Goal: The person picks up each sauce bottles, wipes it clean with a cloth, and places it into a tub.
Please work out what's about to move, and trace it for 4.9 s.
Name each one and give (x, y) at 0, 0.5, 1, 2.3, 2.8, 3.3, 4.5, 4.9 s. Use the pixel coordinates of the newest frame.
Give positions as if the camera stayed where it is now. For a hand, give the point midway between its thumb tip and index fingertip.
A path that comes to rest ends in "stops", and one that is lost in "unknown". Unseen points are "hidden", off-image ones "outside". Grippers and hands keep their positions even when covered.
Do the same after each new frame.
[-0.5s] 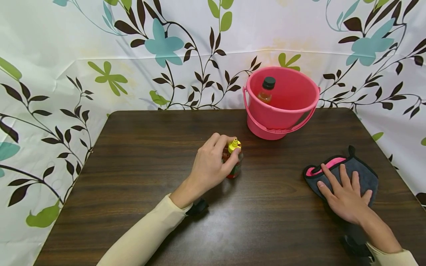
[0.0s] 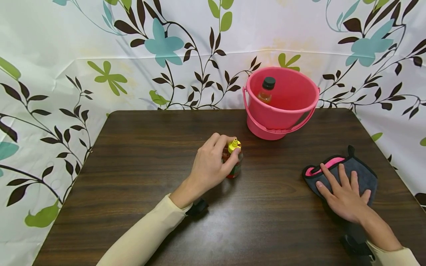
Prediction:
right hand: (313, 172) (312, 169) (314, 160) (318, 102) (313, 93) (299, 100) (296, 107) (295, 106)

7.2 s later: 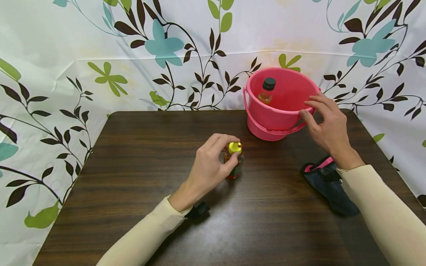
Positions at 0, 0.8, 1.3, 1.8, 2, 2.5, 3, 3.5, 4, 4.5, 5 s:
red sauce bottle with yellow nozzle cap: (234, 161) (231, 154) (232, 140) (237, 126) (236, 122) (236, 112) (240, 95) (242, 82) (259, 79) (272, 75) (283, 73)
left hand: (230, 148) (226, 135) (227, 118) (235, 101) (235, 95) (236, 81) (237, 59) (238, 43) (258, 39) (276, 35) (287, 36)

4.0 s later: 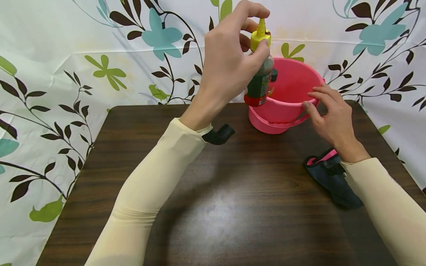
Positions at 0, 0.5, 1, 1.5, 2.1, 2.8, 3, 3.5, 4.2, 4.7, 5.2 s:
red sauce bottle with yellow nozzle cap: (260, 70) (274, 65) (285, 63) (289, 65) (294, 70) (295, 81) (296, 84) (295, 88) (294, 93) (294, 97) hidden
left hand: (259, 27) (278, 22) (290, 23) (293, 28) (298, 37) (298, 64) (299, 69) (296, 76) (291, 89) (291, 91) unknown

